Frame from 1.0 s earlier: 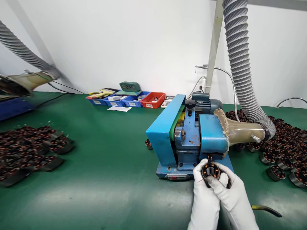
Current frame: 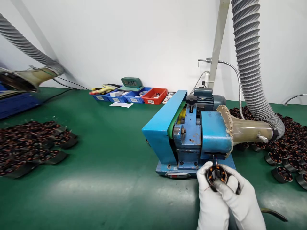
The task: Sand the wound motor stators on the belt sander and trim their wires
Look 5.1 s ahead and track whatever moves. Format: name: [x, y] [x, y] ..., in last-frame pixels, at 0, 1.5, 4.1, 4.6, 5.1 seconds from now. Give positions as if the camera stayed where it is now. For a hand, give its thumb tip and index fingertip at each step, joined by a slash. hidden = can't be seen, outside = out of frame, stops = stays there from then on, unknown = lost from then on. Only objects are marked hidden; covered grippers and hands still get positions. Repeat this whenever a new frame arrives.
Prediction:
copper-wound motor stator: [216, 176] outside hidden hidden hidden
copper-wound motor stator: [147, 142] [147, 142] [126, 150] outside hidden
right hand: [214, 181]/[214, 167] [226, 204]/[225, 199] unknown

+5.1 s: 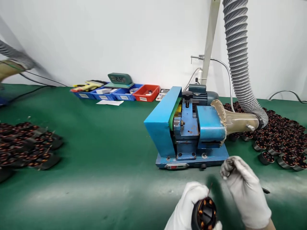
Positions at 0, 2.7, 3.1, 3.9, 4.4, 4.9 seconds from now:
copper-wound motor stator: hidden [211, 165] [212, 152] [216, 197] [221, 207] [211, 158]
right hand: [227, 167]/[224, 173] [203, 171]/[207, 157] [207, 154]/[209, 148] [234, 170]/[236, 185] [243, 160]/[240, 157] [204, 164]/[209, 151]

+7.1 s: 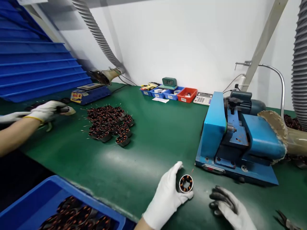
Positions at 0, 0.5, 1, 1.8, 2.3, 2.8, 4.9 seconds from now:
copper-wound motor stator: [186, 183] [206, 203] [215, 204] [252, 212] [259, 167] [262, 182] [271, 204]
left hand: [187, 190]/[180, 166] [206, 215]/[200, 183] [222, 207]/[218, 188] [260, 219]/[253, 193] [253, 164]/[247, 159] [257, 171]/[250, 168] [287, 208]/[258, 179]
right hand: [216, 199]/[212, 190] [212, 199]/[210, 191] [219, 191]/[216, 192] [286, 187]/[273, 189] [251, 166]/[252, 158] [253, 183]/[253, 170] outside/[299, 178]

